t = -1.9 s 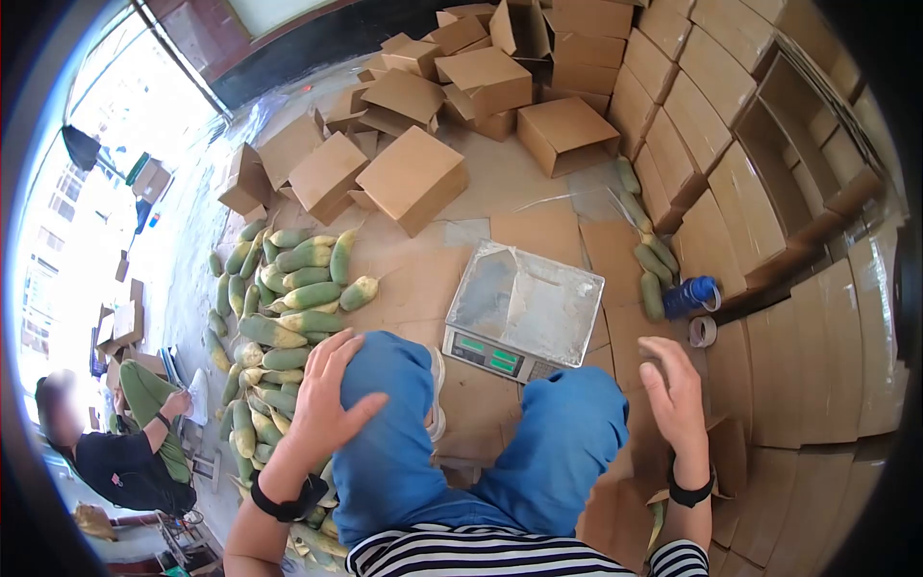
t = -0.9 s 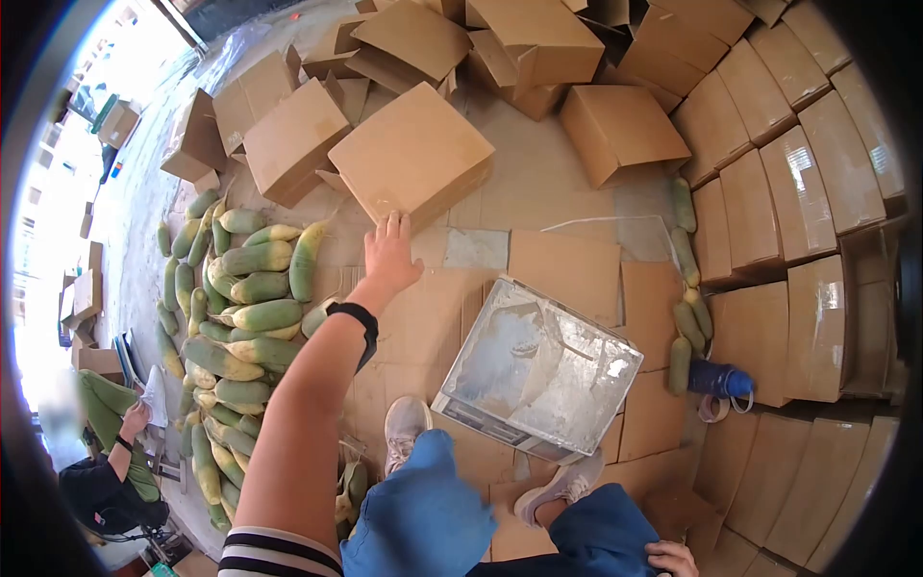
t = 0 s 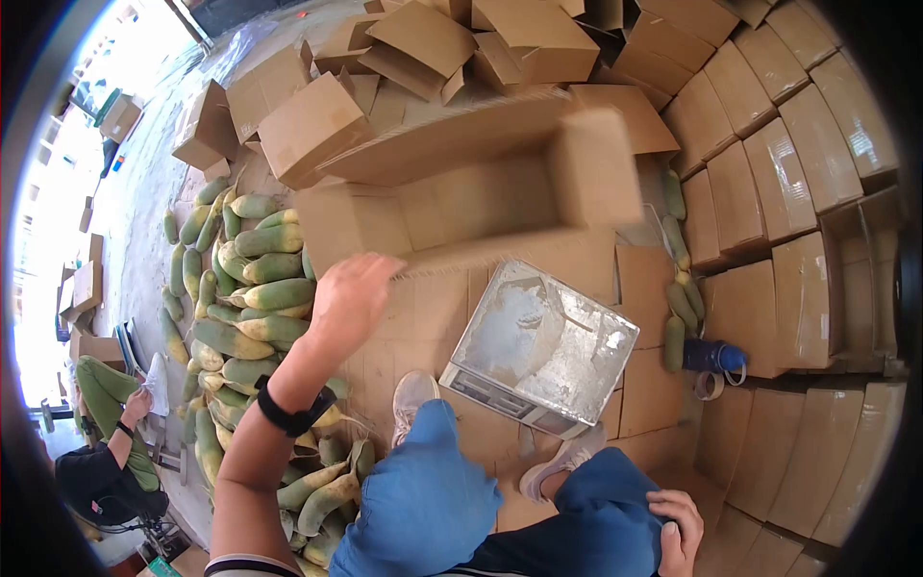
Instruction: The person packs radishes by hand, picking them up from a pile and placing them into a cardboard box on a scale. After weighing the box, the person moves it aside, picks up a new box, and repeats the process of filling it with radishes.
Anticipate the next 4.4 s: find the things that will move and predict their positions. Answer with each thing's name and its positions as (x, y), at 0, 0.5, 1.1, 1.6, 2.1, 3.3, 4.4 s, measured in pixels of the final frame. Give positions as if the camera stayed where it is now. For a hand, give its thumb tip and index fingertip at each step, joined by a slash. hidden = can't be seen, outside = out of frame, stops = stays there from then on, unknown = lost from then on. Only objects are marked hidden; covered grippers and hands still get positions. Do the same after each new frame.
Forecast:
open cardboard box: (469, 188) (570, 351) (574, 337) stops
green radish with long root: (326, 503) (326, 503) (326, 503) (326, 503) (324, 498) (308, 447) (313, 493)
left hand: (391, 284)/(397, 263) (489, 409)/(495, 408) (365, 447)/(357, 421) (330, 519)/(312, 499) (330, 514)/(310, 492) (296, 461)/(281, 441) (302, 526)/(305, 488)
right hand: (667, 524)/(655, 507) (680, 552)/(667, 536) (682, 553)/(665, 534) (644, 547)/(649, 527) (630, 534)/(634, 517) (626, 531)/(633, 513) outside

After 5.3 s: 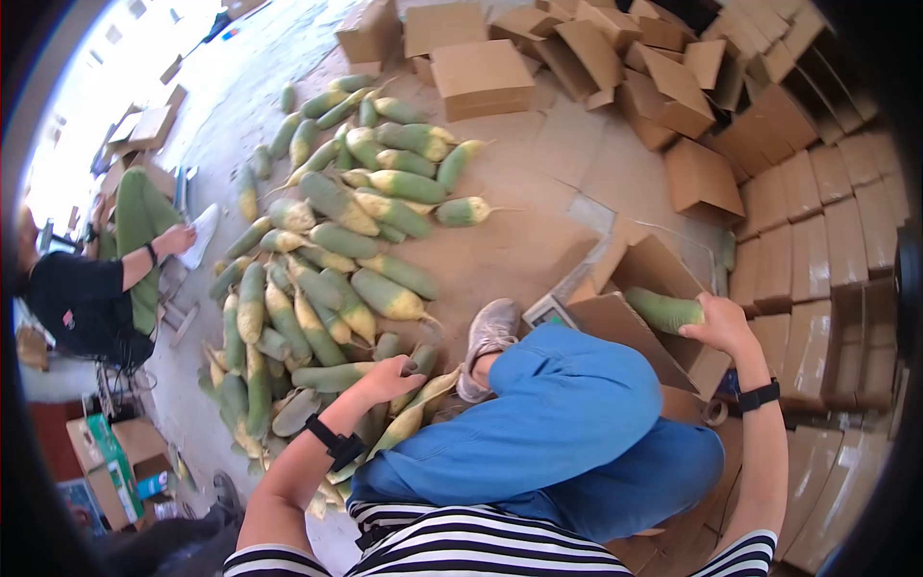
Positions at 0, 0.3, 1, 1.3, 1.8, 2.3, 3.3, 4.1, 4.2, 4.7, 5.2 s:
green radish with long root: (669, 313) (642, 306) hidden hidden hidden hidden (634, 286) hidden hidden hidden hidden
thick green radish: (252, 300) (252, 300) (252, 300) (252, 300) (252, 299) (261, 314) (713, 299) (629, 314) (629, 318) (639, 328) (639, 328)
left hand: (424, 379)/(415, 366) (386, 387)/(377, 380) (290, 336)/(273, 325) (241, 311)/(231, 321) (258, 308)/(254, 321) (250, 328)/(268, 333) (587, 458)/(629, 379) (592, 441)/(625, 360) (593, 443)/(627, 361) (581, 459)/(628, 367) (362, 382)/(357, 364)
right hand: (686, 331)/(702, 305) (647, 321)/(653, 302) (675, 327)/(671, 305) (700, 368)/(697, 342) (701, 388)/(699, 369) (691, 372)/(688, 351) (724, 352)/(741, 301) (646, 352)/(648, 315) (649, 355)/(647, 318) (681, 344)/(673, 311) (690, 417)/(691, 397)

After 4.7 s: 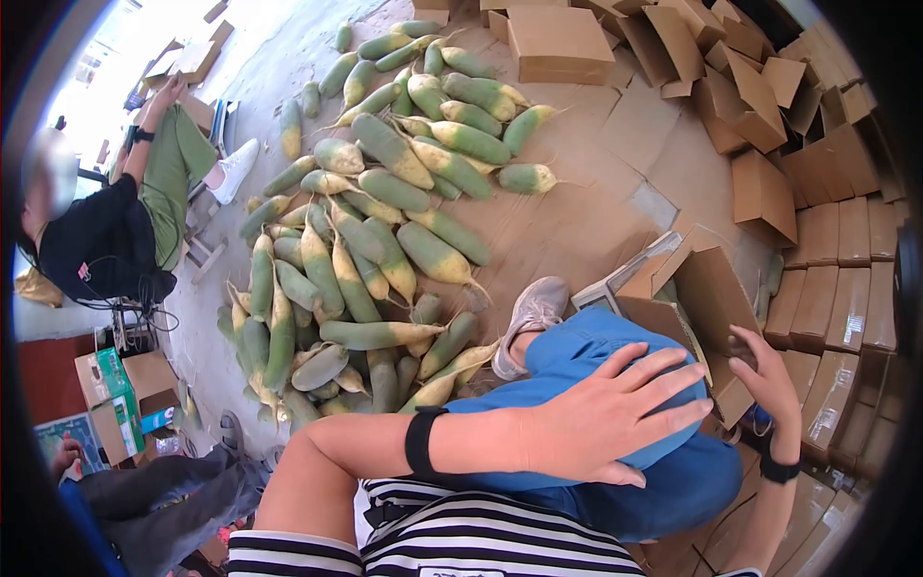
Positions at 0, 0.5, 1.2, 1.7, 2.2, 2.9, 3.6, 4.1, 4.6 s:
long slender green radish: (378, 335) (374, 333) (473, 318) (734, 341) (707, 324) stops
left hand: (631, 479)/(705, 399) (394, 343)/(392, 324) (476, 345)/(482, 298) (690, 437)/(762, 393) (647, 447)/(702, 395) (648, 451)/(701, 394) unknown
right hand: (733, 370)/(732, 334) (723, 445)/(728, 425) (735, 437)/(742, 414) (751, 414)/(792, 355) (723, 367)/(739, 341) (739, 399)/(746, 372) (715, 447)/(728, 419) (718, 443)/(729, 418) (724, 448)/(734, 428)

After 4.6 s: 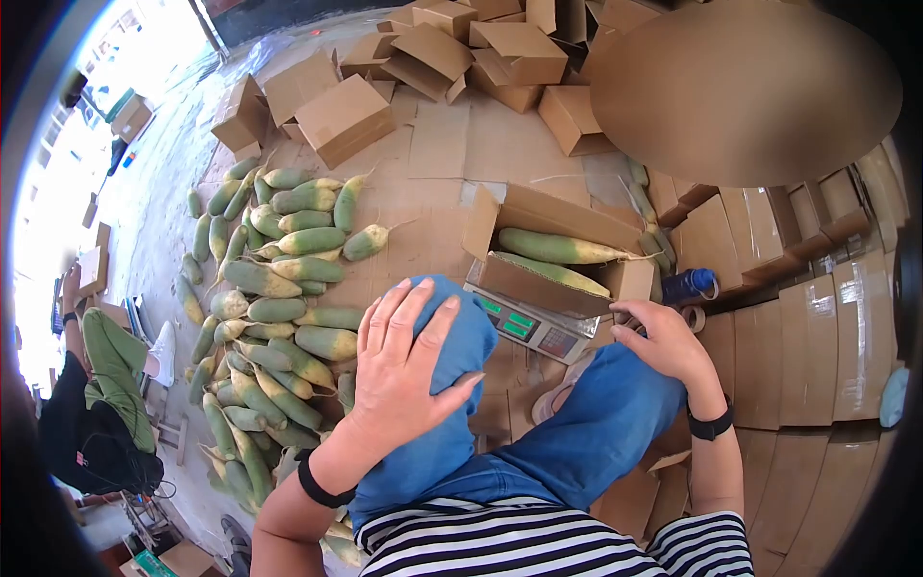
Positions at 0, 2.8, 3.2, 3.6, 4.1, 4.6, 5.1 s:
right hand: (618, 332)/(617, 310) (623, 323)/(622, 306) (623, 322)/(621, 305) (621, 323)/(620, 304) (622, 319)/(621, 297) (624, 313)/(623, 296) (746, 295)/(712, 330)

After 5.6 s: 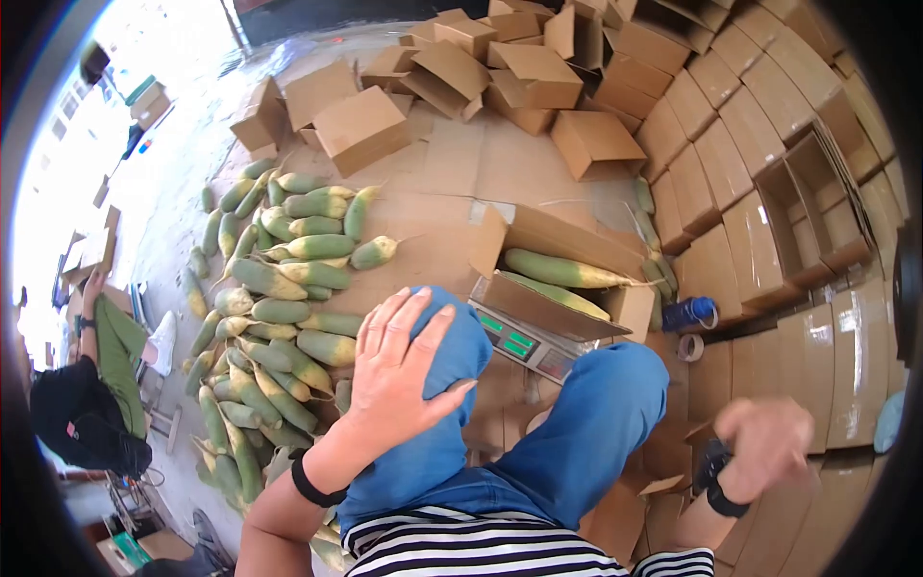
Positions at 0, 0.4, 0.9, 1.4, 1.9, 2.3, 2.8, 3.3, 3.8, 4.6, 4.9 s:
left hand: (459, 380)/(447, 310) (463, 383)/(451, 312) (319, 312)/(395, 244) (332, 277)/(420, 257) (342, 280)/(419, 256) (327, 279)/(401, 253) (371, 272)/(405, 255) (507, 232)/(482, 223) (489, 238)/(473, 238) (466, 220)/(456, 217) (475, 230)/(464, 224)

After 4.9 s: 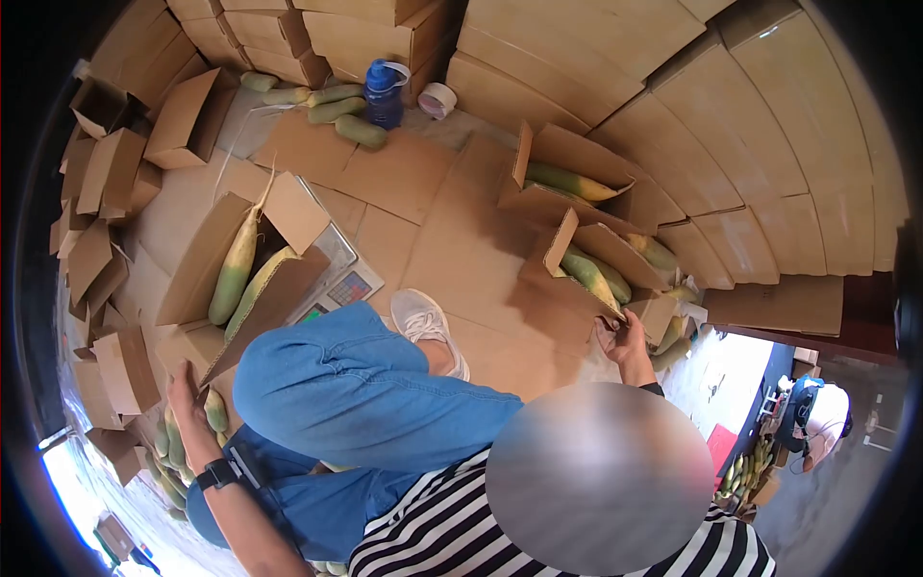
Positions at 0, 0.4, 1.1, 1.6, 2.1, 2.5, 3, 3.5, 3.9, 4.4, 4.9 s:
open cardboard box: (242, 277) (242, 277) (242, 277) (246, 280) (261, 267) (476, 269) (604, 355) (588, 357) stops
cardboard box of radishes: (598, 284) (604, 285) (632, 298) (636, 296) (636, 296) (636, 296) (636, 296) (636, 296) (636, 296) hidden hidden
left hand: (180, 360)/(180, 358) (180, 363)/(181, 361) (183, 357)/(185, 359) (183, 363)/(191, 368) (184, 344)/(189, 347) (371, 239)/(363, 239) (551, 333)/(553, 331) (528, 342)/(515, 302) (188, 359)/(204, 323) (130, 428)/(133, 408) (121, 510)/(116, 490)
right hand: (626, 307)/(614, 317) (629, 315)/(620, 313) (654, 321)/(627, 327) (325, 211)/(346, 213) (326, 218)/(344, 212) (560, 320)/(559, 315) (646, 391)/(646, 390) (696, 351)/(708, 348) (540, 246)/(528, 232) (405, 355)/(394, 345) (389, 366)/(372, 353)

